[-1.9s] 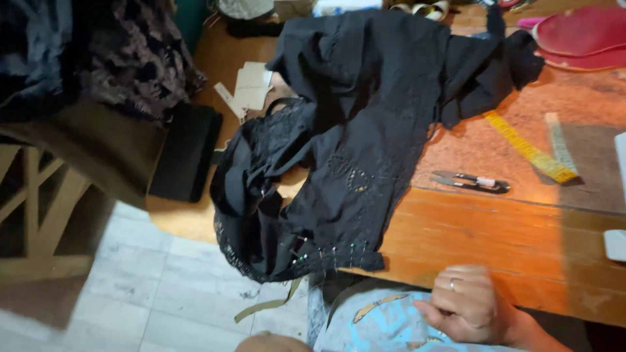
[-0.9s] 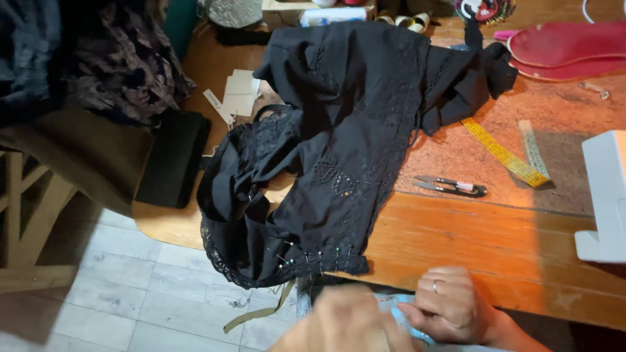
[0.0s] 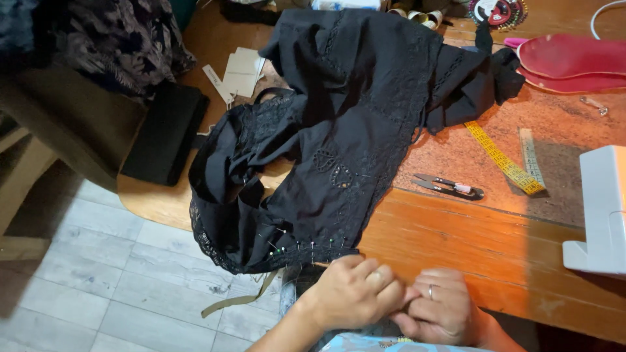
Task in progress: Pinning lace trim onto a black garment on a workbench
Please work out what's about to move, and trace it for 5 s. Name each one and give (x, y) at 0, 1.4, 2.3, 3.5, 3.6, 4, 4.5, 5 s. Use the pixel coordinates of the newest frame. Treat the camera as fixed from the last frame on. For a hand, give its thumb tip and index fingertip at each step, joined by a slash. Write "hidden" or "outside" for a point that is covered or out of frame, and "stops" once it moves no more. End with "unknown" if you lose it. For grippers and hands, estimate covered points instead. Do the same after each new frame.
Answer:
left hand: (418, 294)/(387, 294) (359, 261)/(351, 266) (337, 255)/(329, 255) (346, 255)/(342, 256) (346, 255)/(342, 256) (346, 256)/(348, 257) (355, 266)/(351, 267) (355, 272)/(347, 272)
right hand: (393, 317)/(414, 317) (376, 259)/(361, 238) (377, 262)/(360, 242) (365, 285)/(359, 266) (365, 286)/(360, 266) (364, 284)/(358, 268) (379, 252)/(367, 238) (377, 259)/(356, 242)

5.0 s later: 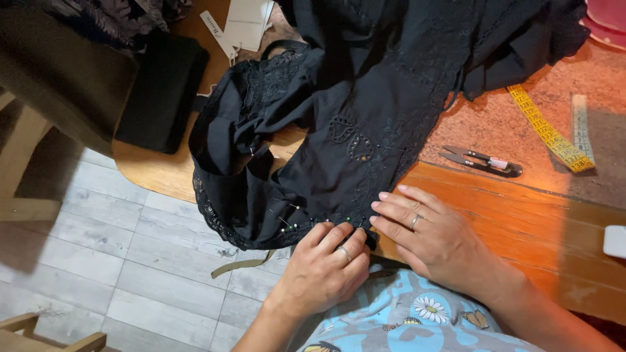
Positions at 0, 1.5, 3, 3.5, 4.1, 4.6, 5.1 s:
black lace-trimmed garment: (364, 103) (351, 106) stops
left hand: (371, 256)/(362, 255) (372, 253)/(365, 231) (370, 252)/(363, 231) (370, 253)/(366, 234) (365, 253)/(365, 237) (379, 253)/(371, 233) (382, 259)/(369, 239)
right hand: (394, 240)/(372, 222) (390, 230)/(383, 215) (402, 209)/(412, 209) (394, 213)/(396, 207) (405, 202)/(404, 205) (421, 196)/(426, 183) (394, 178)/(409, 166)

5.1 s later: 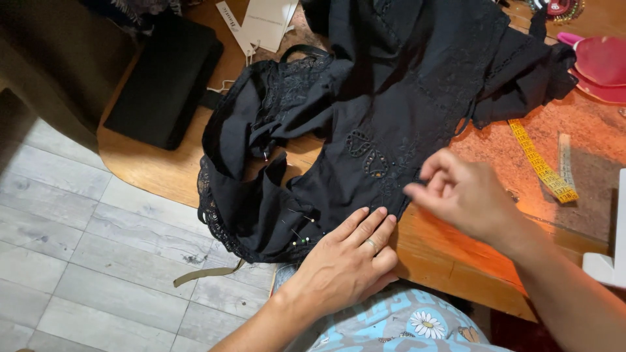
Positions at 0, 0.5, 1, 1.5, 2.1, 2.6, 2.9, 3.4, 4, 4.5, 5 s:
right hand: (410, 193)/(425, 182) (420, 175)/(432, 175) (417, 183)/(427, 181) (418, 191)/(417, 188) (441, 174)/(440, 173) (453, 149)/(451, 150) (460, 141)/(457, 141) (438, 173)/(437, 175) (420, 202)/(410, 173) (422, 221)/(413, 203) (417, 235)/(403, 206)

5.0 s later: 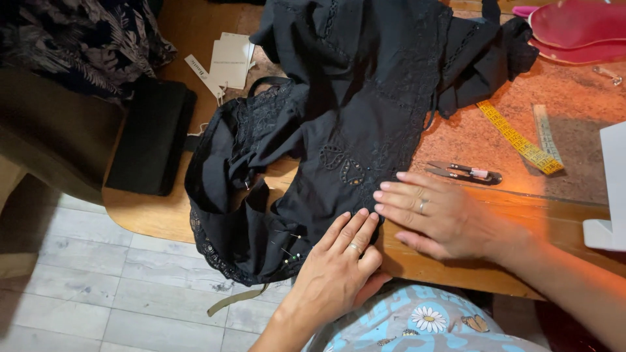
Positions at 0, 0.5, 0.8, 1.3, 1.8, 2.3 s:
right hand: (396, 235)/(378, 210) (399, 250)/(375, 229) (400, 254)/(374, 235) (398, 258)/(372, 241) (363, 209)/(372, 153) (357, 216)/(369, 154)

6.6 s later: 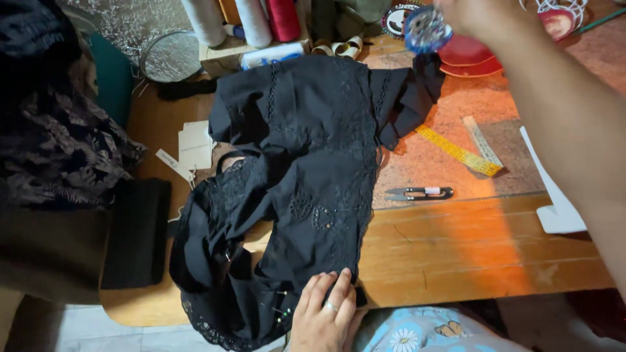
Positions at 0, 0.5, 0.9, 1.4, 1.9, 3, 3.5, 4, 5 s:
blue pin container: (426, 29) (423, 162) stops
straight sewing pin: hidden hidden hidden hidden hidden hidden hidden (426, 159) (358, 238)
right hand: (434, 10)/(448, 15) (436, 136)/(429, 144) (434, 140)/(428, 142) (437, 159)/(435, 161) (438, 162)/(440, 158) (436, 168)/(445, 161) (438, 165)/(436, 158) (443, 161)/(448, 159) (381, 242)/(368, 238)

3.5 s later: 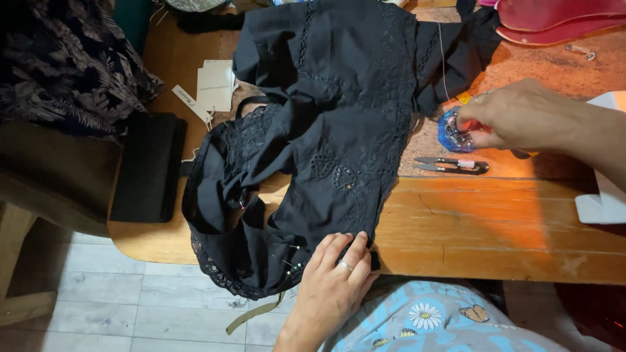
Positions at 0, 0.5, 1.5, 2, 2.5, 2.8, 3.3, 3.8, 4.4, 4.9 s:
straight sewing pin: hidden (465, 126) (378, 201) (383, 184) (368, 193) (369, 194) (390, 170) (378, 194) stops
left hand: (378, 271)/(366, 257) (374, 272)/(365, 262) (372, 267)/(365, 258) (372, 265)/(365, 257) (389, 286)/(370, 239) (406, 280)/(375, 227) stops
right hand: (474, 136)/(472, 128) (484, 129)/(490, 128) (403, 207)/(389, 202) (393, 184)/(390, 182) (380, 191)/(376, 189) (382, 195)/(377, 192) (406, 172)/(398, 168) (395, 195)/(388, 191) (393, 203)/(396, 201) (391, 205)/(385, 198)

